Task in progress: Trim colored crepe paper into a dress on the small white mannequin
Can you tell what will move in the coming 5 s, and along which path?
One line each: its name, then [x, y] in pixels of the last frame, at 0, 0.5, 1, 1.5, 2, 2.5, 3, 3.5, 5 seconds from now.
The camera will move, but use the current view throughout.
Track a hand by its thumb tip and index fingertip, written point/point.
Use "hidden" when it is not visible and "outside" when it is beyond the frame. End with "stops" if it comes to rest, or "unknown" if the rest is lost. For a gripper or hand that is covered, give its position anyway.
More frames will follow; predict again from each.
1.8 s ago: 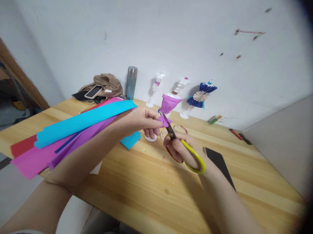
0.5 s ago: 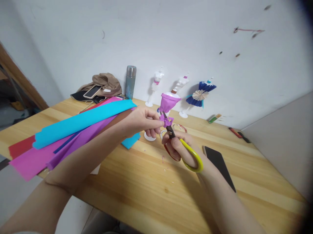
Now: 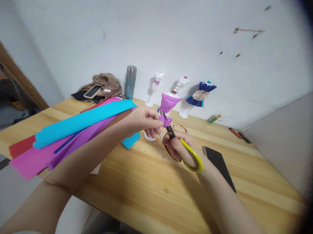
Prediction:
small piece of purple crepe paper: [165, 122] [163, 121] [163, 121] [162, 123] [162, 126] [162, 126] [161, 126] [159, 125] [155, 122]
left hand: [165, 126]/[159, 130] [162, 124]/[158, 128] [163, 122]/[159, 126] [164, 125]/[158, 129] [163, 127]/[156, 131] [163, 127]/[158, 131] [160, 127]/[156, 132] [158, 125]/[155, 130] [154, 123]/[152, 127]
right hand: [170, 137]/[169, 148] [170, 136]/[169, 148] [170, 135]/[167, 147] [169, 139]/[162, 144] [166, 142]/[163, 146] [164, 139]/[163, 145] [166, 139]/[164, 148] [168, 139]/[163, 148] [167, 140]/[168, 152]

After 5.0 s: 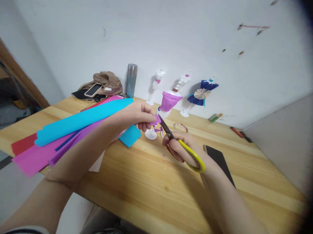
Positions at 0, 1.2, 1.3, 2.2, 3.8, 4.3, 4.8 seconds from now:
scissors with yellow and red handles: [174, 139] [179, 137] [179, 137] [178, 133] [167, 138] hidden hidden
small piece of purple crepe paper: [156, 120] [156, 121] [158, 125] [163, 142] [152, 143] [150, 145] [151, 142]
left hand: [155, 121]/[152, 125] [157, 124]/[154, 127] [159, 126]/[156, 130] [163, 143]/[161, 147] [160, 138]/[152, 144] [154, 143]/[149, 147] [154, 142]/[149, 146]
right hand: [167, 138]/[169, 150] [187, 123]/[171, 147] [188, 123]/[172, 148] [164, 139]/[165, 131] [150, 139]/[155, 134] unknown

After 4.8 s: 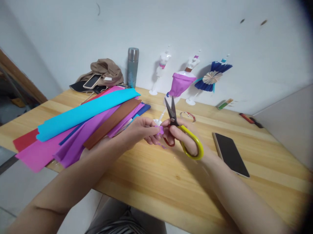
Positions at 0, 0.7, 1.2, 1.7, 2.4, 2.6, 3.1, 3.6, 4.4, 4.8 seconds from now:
small piece of purple crepe paper: [160, 131] [155, 119] [155, 121] stops
left hand: [164, 131]/[159, 135] [158, 119]/[154, 127] [156, 122]/[153, 127] [156, 122]/[153, 127] [155, 122]/[152, 127] stops

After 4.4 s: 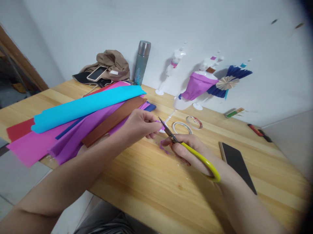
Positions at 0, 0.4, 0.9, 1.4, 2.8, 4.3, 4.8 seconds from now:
right hand: [171, 142]/[167, 155] [170, 141]/[167, 154] [168, 139]/[169, 153] [170, 140]/[174, 155] [168, 140]/[175, 156] [173, 139]/[176, 152] [171, 140]/[173, 153]

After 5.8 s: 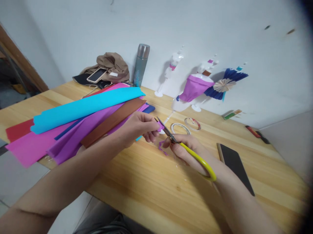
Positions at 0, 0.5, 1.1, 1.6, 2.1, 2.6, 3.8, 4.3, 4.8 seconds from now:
left hand: [163, 128]/[158, 134] [162, 126]/[157, 131] [156, 127]/[155, 131] [158, 127]/[157, 130] [157, 121]/[157, 129] [158, 123]/[156, 130] [160, 125]/[158, 131] [163, 127]/[160, 133] [164, 127]/[162, 133]

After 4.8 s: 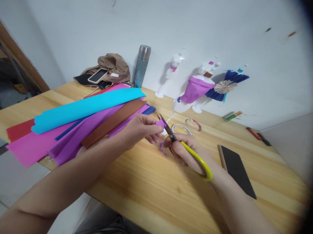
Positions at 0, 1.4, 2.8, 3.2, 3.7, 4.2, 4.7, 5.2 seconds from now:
right hand: [171, 141]/[175, 153] [170, 142]/[168, 153] [172, 140]/[164, 151] [172, 141]/[165, 153] [172, 140]/[166, 152] [171, 140]/[167, 152] [171, 140]/[168, 153] [170, 140]/[165, 152]

